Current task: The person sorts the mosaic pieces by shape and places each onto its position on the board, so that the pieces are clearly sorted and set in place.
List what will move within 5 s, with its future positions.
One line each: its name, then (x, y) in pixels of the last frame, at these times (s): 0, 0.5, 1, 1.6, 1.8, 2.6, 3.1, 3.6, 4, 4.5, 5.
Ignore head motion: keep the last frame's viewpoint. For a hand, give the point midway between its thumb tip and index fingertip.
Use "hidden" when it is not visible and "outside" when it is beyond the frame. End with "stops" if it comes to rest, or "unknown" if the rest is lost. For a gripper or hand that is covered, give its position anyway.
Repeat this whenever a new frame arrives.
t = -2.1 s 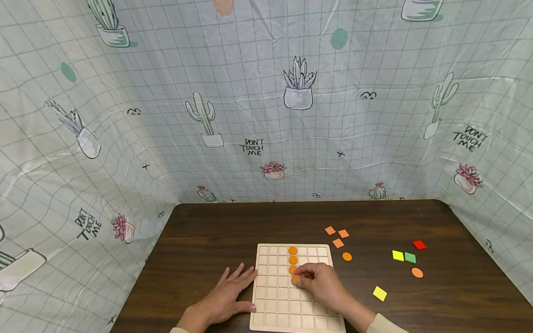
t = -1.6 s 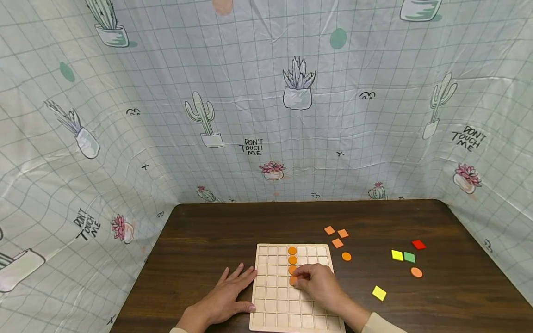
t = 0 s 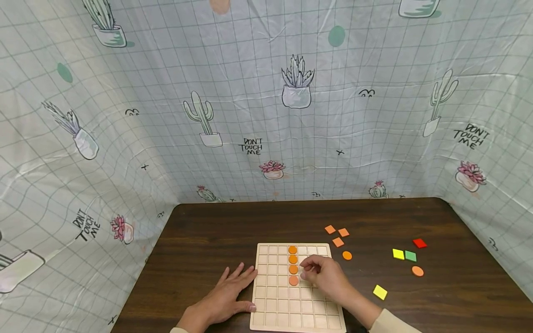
orange round tile: (347, 255) (347, 255) (347, 255) (347, 255) (347, 256) (348, 251) (344, 252) (341, 253) (336, 258) (326, 264) (316, 271)
right hand: (303, 269) (323, 254) (340, 252) (345, 253) (345, 254) (346, 251) (344, 250) (341, 251) (336, 254) (327, 260) (318, 268)

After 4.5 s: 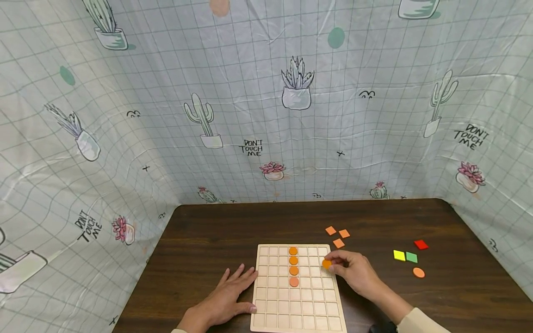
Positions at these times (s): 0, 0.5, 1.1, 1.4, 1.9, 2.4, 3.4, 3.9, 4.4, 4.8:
orange round tile: (326, 265) (317, 272) (303, 284) (299, 290) (297, 293) stops
right hand: (327, 261) (318, 269) (304, 281) (299, 287) (297, 291) (297, 292) (301, 283) (324, 268) (353, 258) (380, 258)

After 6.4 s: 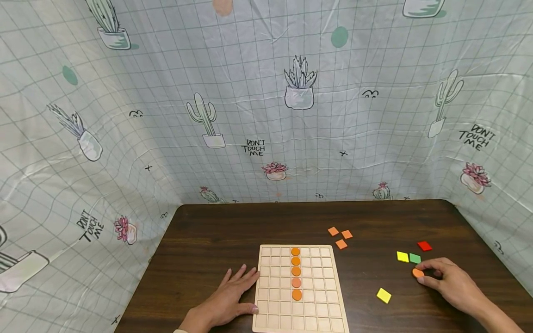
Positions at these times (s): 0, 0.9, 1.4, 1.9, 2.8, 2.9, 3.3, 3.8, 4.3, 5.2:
light orange round tile: (418, 273) (391, 264) (377, 264) (358, 265) (318, 282) (313, 286) (301, 302) (298, 305) stops
right hand: (414, 270) (389, 261) (374, 262) (357, 263) (317, 279) (313, 283) (300, 299) stops

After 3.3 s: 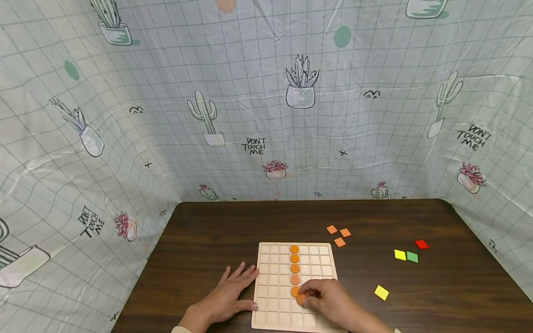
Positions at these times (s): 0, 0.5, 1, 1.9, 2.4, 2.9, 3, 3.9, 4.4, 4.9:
yellow square tile: (381, 292) (381, 292) (381, 292) (381, 292) (381, 292) (381, 292) (381, 292) (381, 291) (379, 282) (377, 277)
right hand: (300, 297) (298, 301) (297, 300) (299, 299) (303, 295) (317, 289) (323, 287) (373, 287) (378, 279) (376, 276)

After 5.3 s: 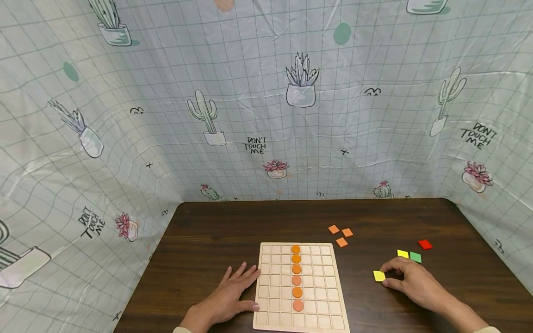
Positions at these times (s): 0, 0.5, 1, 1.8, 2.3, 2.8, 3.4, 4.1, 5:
yellow square tile: (379, 276) (377, 267) (374, 262) (357, 251) (346, 248) (332, 247) (319, 247) (307, 248) (305, 249)
right hand: (379, 276) (377, 267) (375, 262) (359, 251) (349, 247) (335, 246) (322, 246) (310, 247) (307, 249)

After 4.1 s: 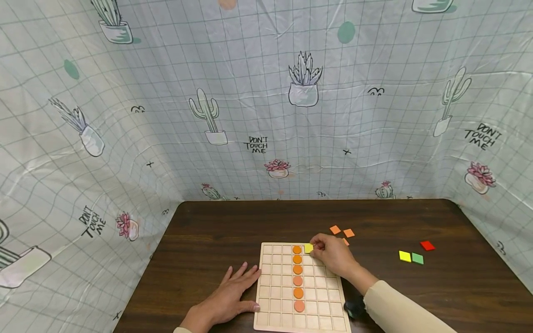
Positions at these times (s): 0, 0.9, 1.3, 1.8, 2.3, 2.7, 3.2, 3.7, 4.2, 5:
right hand: (311, 247) (309, 249) (309, 249) (309, 248) (322, 242) (339, 239) (342, 240) (345, 243) (347, 244) (349, 240)

